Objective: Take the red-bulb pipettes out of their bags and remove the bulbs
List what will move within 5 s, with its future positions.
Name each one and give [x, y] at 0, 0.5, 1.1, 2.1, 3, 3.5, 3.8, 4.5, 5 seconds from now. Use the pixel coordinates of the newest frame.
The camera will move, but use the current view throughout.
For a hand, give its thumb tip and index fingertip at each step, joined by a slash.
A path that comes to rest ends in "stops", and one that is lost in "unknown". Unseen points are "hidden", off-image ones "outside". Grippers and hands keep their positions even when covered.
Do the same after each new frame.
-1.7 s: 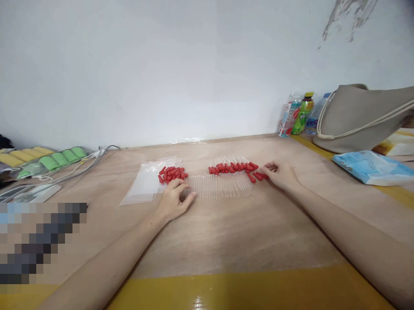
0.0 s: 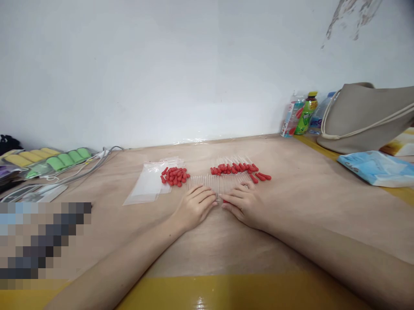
red rubber bulb: [226, 201] [226, 207] hidden [267, 171] hidden hidden hidden hidden hidden
clear glass pipette tube: [217, 201] [217, 206] [217, 207] [192, 180] hidden hidden hidden hidden hidden
red rubber bulb: [254, 168] [254, 168] [254, 168] [254, 168] [254, 168] [255, 163] [246, 171] [228, 196] [228, 203]
clear glass pipette tube: hidden hidden hidden hidden hidden [245, 159] [232, 166] [216, 196] [219, 201]
left hand: [215, 203]/[219, 199] [217, 209]/[219, 207] [213, 210]/[215, 209] [189, 187]/[194, 186] [197, 191]/[198, 188] [198, 191]/[198, 188] [197, 190]/[199, 175] [214, 198]/[217, 195] [216, 203]/[220, 202]
right hand: [223, 204]/[219, 199] [226, 210]/[222, 206] [235, 208]/[224, 206] [266, 169]/[269, 171] [253, 168]/[255, 167] [257, 163]/[257, 164] [247, 174]/[242, 171] [224, 203]/[220, 189] [228, 204]/[222, 201]

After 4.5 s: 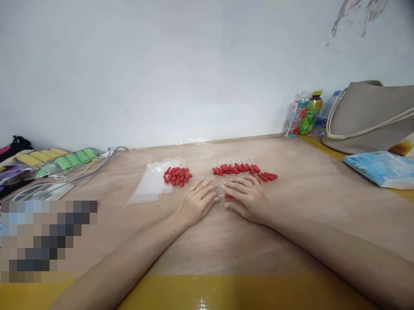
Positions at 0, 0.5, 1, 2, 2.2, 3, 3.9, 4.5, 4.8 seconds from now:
red rubber bulb: [229, 196] [229, 203] [246, 191] [269, 174] hidden hidden hidden hidden hidden
clear glass pipette tube: [218, 196] [221, 201] [222, 203] [195, 182] hidden hidden hidden hidden hidden
red rubber bulb: [256, 169] [256, 169] [256, 169] [256, 169] [256, 169] [256, 169] [255, 162] [233, 199] [229, 201]
clear glass pipette tube: hidden hidden hidden hidden hidden hidden [245, 155] [220, 199] [221, 202]
left hand: [216, 198]/[219, 195] [218, 203]/[221, 202] [218, 206]/[222, 205] [192, 187]/[196, 187] [196, 190]/[199, 188] [201, 204]/[205, 186] [201, 196]/[204, 181] [216, 201]/[221, 197] [219, 204]/[222, 203]
right hand: [226, 203]/[222, 190] [229, 204]/[224, 201] [238, 205]/[227, 202] [268, 171]/[267, 172] [266, 170]/[265, 168] [259, 162]/[260, 162] [256, 159]/[256, 165] [231, 202]/[230, 199] [228, 204]/[226, 202]

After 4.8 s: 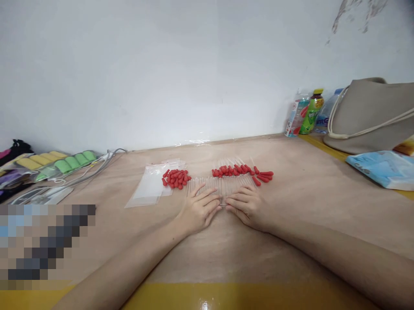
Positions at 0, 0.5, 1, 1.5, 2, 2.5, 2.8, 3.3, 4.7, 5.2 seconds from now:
red rubber bulb: [228, 205] [239, 197] [250, 189] [275, 164] [269, 171] hidden hidden hidden hidden hidden
clear glass pipette tube: [221, 205] [222, 210] [210, 197] [196, 183] hidden hidden hidden hidden hidden hidden
red rubber bulb: hidden hidden [256, 170] [256, 170] [256, 170] [256, 170] [256, 170] [256, 169] [231, 202] [244, 186]
clear glass pipette tube: hidden hidden hidden hidden hidden hidden hidden [248, 163] [223, 202] [223, 206]
left hand: [219, 207]/[222, 206] [217, 211]/[222, 212] [203, 200]/[208, 198] [194, 187]/[199, 187] [205, 196]/[207, 191] [209, 206]/[212, 188] [208, 203]/[212, 188] [209, 205]/[210, 189] [221, 206]/[225, 199] [220, 208]/[223, 207]
right hand: [228, 207]/[225, 205] [233, 212]/[228, 209] [249, 189]/[245, 185] [267, 165]/[272, 164] [266, 166]/[265, 168] [264, 163]/[264, 167] [265, 161]/[264, 165] [252, 166]/[259, 169] [231, 204]/[228, 203] [234, 210]/[229, 206]

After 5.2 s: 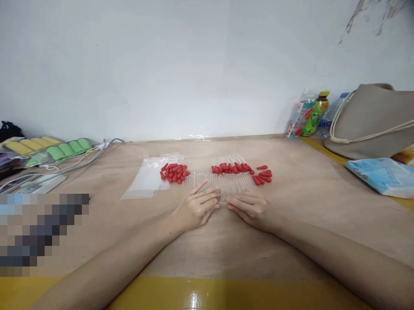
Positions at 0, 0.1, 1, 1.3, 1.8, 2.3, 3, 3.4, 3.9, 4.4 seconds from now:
red rubber bulb: [243, 184] [246, 181] [264, 161] [265, 168] hidden hidden hidden hidden hidden hidden
clear glass pipette tube: [221, 203] [222, 204] [195, 176] hidden hidden hidden hidden hidden hidden hidden
red rubber bulb: hidden hidden hidden hidden [251, 171] [247, 165] [235, 191] [233, 197] [228, 202] hidden
clear glass pipette tube: hidden hidden hidden hidden hidden [241, 160] [219, 189] [219, 196] [221, 201] [221, 204]
left hand: [217, 205]/[220, 205] [217, 205]/[220, 204] [191, 181]/[197, 180] [198, 188]/[201, 188] [205, 197]/[206, 185] [205, 197]/[206, 182] [210, 194]/[216, 179] [218, 200]/[222, 194] [218, 205]/[222, 202] [216, 206]/[221, 205]
right hand: [232, 208]/[227, 204] [233, 207]/[226, 203] [266, 159]/[268, 158] [263, 164]/[264, 165] [265, 163]/[264, 165] [245, 167]/[245, 168] [241, 192]/[234, 188] [231, 203]/[227, 193] [229, 205]/[225, 202] [233, 208]/[225, 204]

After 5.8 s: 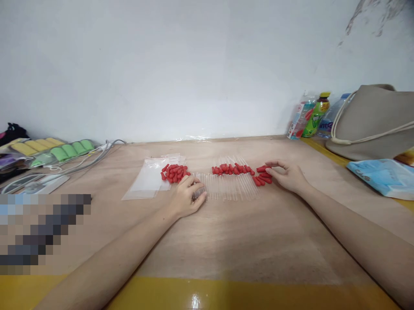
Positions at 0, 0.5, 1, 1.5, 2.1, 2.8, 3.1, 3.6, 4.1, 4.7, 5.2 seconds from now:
red rubber bulb: hidden hidden [238, 165] [237, 192] [229, 200] [231, 202] [242, 191] [258, 177] [271, 164] [264, 169] hidden
clear glass pipette tube: hidden hidden [232, 159] [222, 192] [222, 199] [223, 201] [225, 203] [220, 196] [204, 173] hidden hidden
left hand: [205, 192]/[206, 187] [204, 191]/[206, 186] [204, 192]/[207, 184] [216, 199]/[221, 186] [221, 201]/[223, 197] [219, 202]/[223, 200] [219, 202]/[223, 200] [211, 198]/[216, 196] [196, 181]/[204, 171] [208, 189]/[211, 183] [213, 201]/[215, 184]
right hand: [267, 169]/[266, 164] [257, 165]/[256, 166] [239, 162]/[242, 169] [241, 193]/[240, 193] [228, 200]/[225, 196] [234, 204]/[226, 200] [239, 205]/[229, 202] [249, 198]/[238, 196] [274, 165]/[272, 160] [269, 170]/[268, 170] [250, 167]/[252, 167]

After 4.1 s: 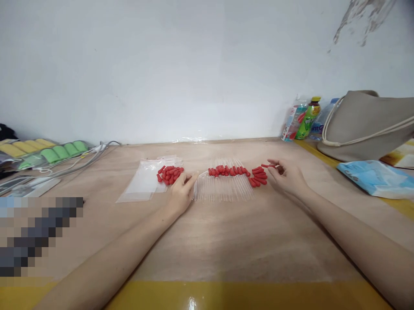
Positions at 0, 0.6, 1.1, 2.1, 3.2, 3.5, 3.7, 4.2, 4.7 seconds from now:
red rubber bulb: [246, 171] [246, 171] [247, 170] [231, 190] [247, 191] [268, 164] [271, 164] [260, 180] hidden
clear glass pipette tube: hidden hidden [240, 163] [218, 186] [206, 193] [196, 175] [196, 178] hidden hidden
left hand: [192, 183]/[200, 173] [204, 191]/[208, 185] [209, 203]/[211, 186] [208, 194]/[212, 177] [201, 195]/[205, 192] [192, 183]/[198, 173] [191, 184]/[196, 181] [203, 191]/[205, 188] [198, 189]/[201, 185]
right hand: [269, 167]/[267, 162] [264, 172]/[263, 172] [246, 169]/[248, 169] [238, 190]/[233, 188] [246, 191]/[241, 188] [269, 168]/[265, 160] [271, 167]/[271, 163] [258, 182]/[257, 181] [253, 166]/[255, 168]

